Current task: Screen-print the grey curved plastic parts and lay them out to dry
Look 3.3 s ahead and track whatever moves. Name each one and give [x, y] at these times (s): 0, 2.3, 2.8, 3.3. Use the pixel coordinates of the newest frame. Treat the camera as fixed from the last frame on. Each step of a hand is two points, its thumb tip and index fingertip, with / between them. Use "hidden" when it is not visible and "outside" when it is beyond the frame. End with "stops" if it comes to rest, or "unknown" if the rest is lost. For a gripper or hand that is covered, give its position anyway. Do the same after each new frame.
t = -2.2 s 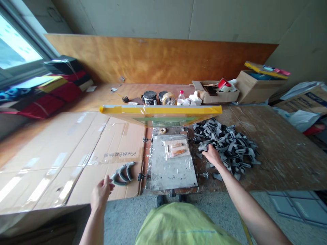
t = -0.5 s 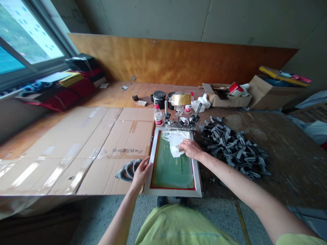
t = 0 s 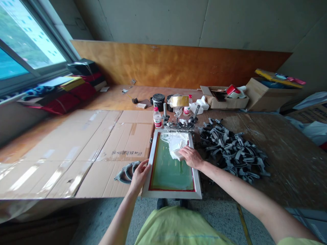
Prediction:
screen-printing frame with green mesh: [172, 163] [173, 121] [173, 164] [172, 164]
small ink-covered squeegee: [178, 153] hidden [179, 133] [182, 149]
left hand: [151, 164]/[150, 161] [135, 119]/[145, 127] [151, 165]/[148, 159] [151, 165]/[150, 162]
right hand: [183, 153]/[178, 153] [184, 153]/[181, 149] [180, 137]/[178, 131] [185, 150]/[182, 152]

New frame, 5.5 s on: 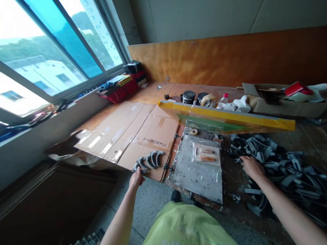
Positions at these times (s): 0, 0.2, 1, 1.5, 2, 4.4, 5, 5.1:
screen-printing frame with green mesh: [220, 120] [220, 120] [220, 120] [220, 120] [220, 120] [220, 120] [198, 155] [195, 165]
nested bunch of grey curved plastic parts: [151, 161] [151, 161] [152, 158] [152, 154] [152, 156] [151, 106] stops
grey curved plastic part: [239, 160] [240, 160] [202, 153] [202, 153] [203, 153] [201, 153] hidden hidden
left hand: [141, 165]/[145, 172] [142, 163]/[142, 168] [159, 158]/[153, 162] [159, 155]/[153, 157] [160, 158]/[153, 158] [163, 118]/[162, 117] [167, 133]/[172, 137] [171, 146]/[173, 144]
right hand: [243, 163]/[239, 160] [242, 160]/[241, 159] [206, 156]/[204, 155] [206, 156]/[204, 155] [206, 156]/[204, 154] [204, 156]/[202, 154] [219, 146]/[216, 146] [224, 140]/[222, 135]

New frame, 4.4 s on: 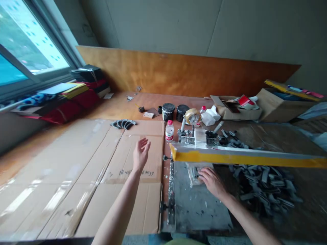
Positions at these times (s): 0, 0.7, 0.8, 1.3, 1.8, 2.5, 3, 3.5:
screen-printing frame with green mesh: [240, 155] [212, 192] [206, 200] [195, 190] [194, 189] [199, 140] [184, 136] [184, 136]
small ink-covered squeegee: hidden [206, 154] [206, 154] [198, 164] [198, 171] hidden hidden hidden
grey curved plastic part: [197, 173] hidden hidden hidden hidden [202, 171] [167, 183] [141, 189]
left hand: [149, 143]/[146, 140] [165, 170]/[169, 169] [171, 182]/[168, 175] [171, 185]/[166, 176] [171, 185]/[167, 178] [165, 146]/[169, 149] [177, 189]/[178, 197] [148, 196]/[145, 202]
right hand: [202, 176]/[198, 173] [214, 162]/[210, 161] [217, 155]/[214, 149] [203, 165]/[200, 167] [206, 172]/[201, 174] [210, 166]/[209, 163] [206, 189]/[199, 187] [231, 169]/[228, 165]

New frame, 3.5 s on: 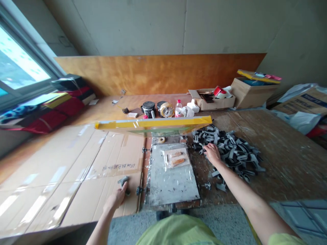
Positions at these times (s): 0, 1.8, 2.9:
screen-printing frame with green mesh: [156, 127] [168, 163] [169, 173]
small ink-covered squeegee: hidden [178, 141] [171, 156]
left hand: [129, 185]/[128, 191] [129, 157]/[137, 159] [144, 175]/[143, 170]
right hand: [206, 152]/[203, 150] [188, 145]/[185, 143] [177, 156]/[172, 159]

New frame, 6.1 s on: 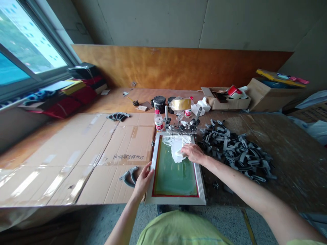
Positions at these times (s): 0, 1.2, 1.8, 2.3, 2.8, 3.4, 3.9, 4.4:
screen-printing frame with green mesh: [176, 168] [181, 132] [178, 123] [178, 123] [178, 123] [181, 123] [182, 122] [179, 157]
small ink-covered squeegee: [182, 153] hidden hidden hidden hidden hidden hidden [188, 137]
grey curved plastic part: hidden [184, 153] [142, 169] [118, 181] stops
grey curved plastic part: hidden hidden hidden [205, 137] [215, 135] [181, 150] [179, 152] hidden
left hand: [154, 169]/[152, 163] [141, 128]/[148, 132] [147, 171]/[150, 175] [122, 182]/[122, 191] [115, 180]/[117, 188] [133, 118]/[138, 125] [137, 118]/[140, 129] [139, 148]/[145, 152]
right hand: [187, 152]/[183, 155] [197, 142]/[196, 140] [180, 165]/[176, 165] [210, 140]/[205, 137] [213, 140]/[210, 137] [184, 157]/[178, 155] [182, 155]/[177, 151] [191, 149]/[188, 144]

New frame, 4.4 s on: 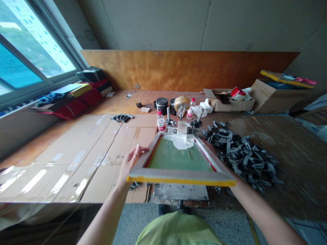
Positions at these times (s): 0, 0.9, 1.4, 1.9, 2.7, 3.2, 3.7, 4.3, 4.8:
screen-printing frame with green mesh: [180, 158] [177, 170] [177, 170] [183, 139] [200, 120] [200, 120] [200, 120] [188, 121] [187, 122]
small ink-covered squeegee: [190, 139] [186, 156] [181, 147] hidden hidden hidden hidden hidden hidden
grey curved plastic part: hidden hidden hidden [187, 155] [126, 181] [120, 184] [111, 188] stops
grey curved plastic part: hidden hidden hidden hidden hidden [212, 140] [205, 147] [191, 150] [182, 155]
left hand: [141, 148]/[147, 152] [155, 172]/[153, 167] [154, 171]/[152, 165] [142, 132]/[148, 136] [129, 185]/[134, 186] unknown
right hand: [193, 150]/[190, 146] [192, 155]/[186, 159] [185, 151]/[179, 147] [196, 144]/[196, 144] [197, 154]/[194, 153] [211, 145]/[212, 142] [203, 148]/[203, 142] [191, 154]/[190, 147] [186, 158]/[183, 155]

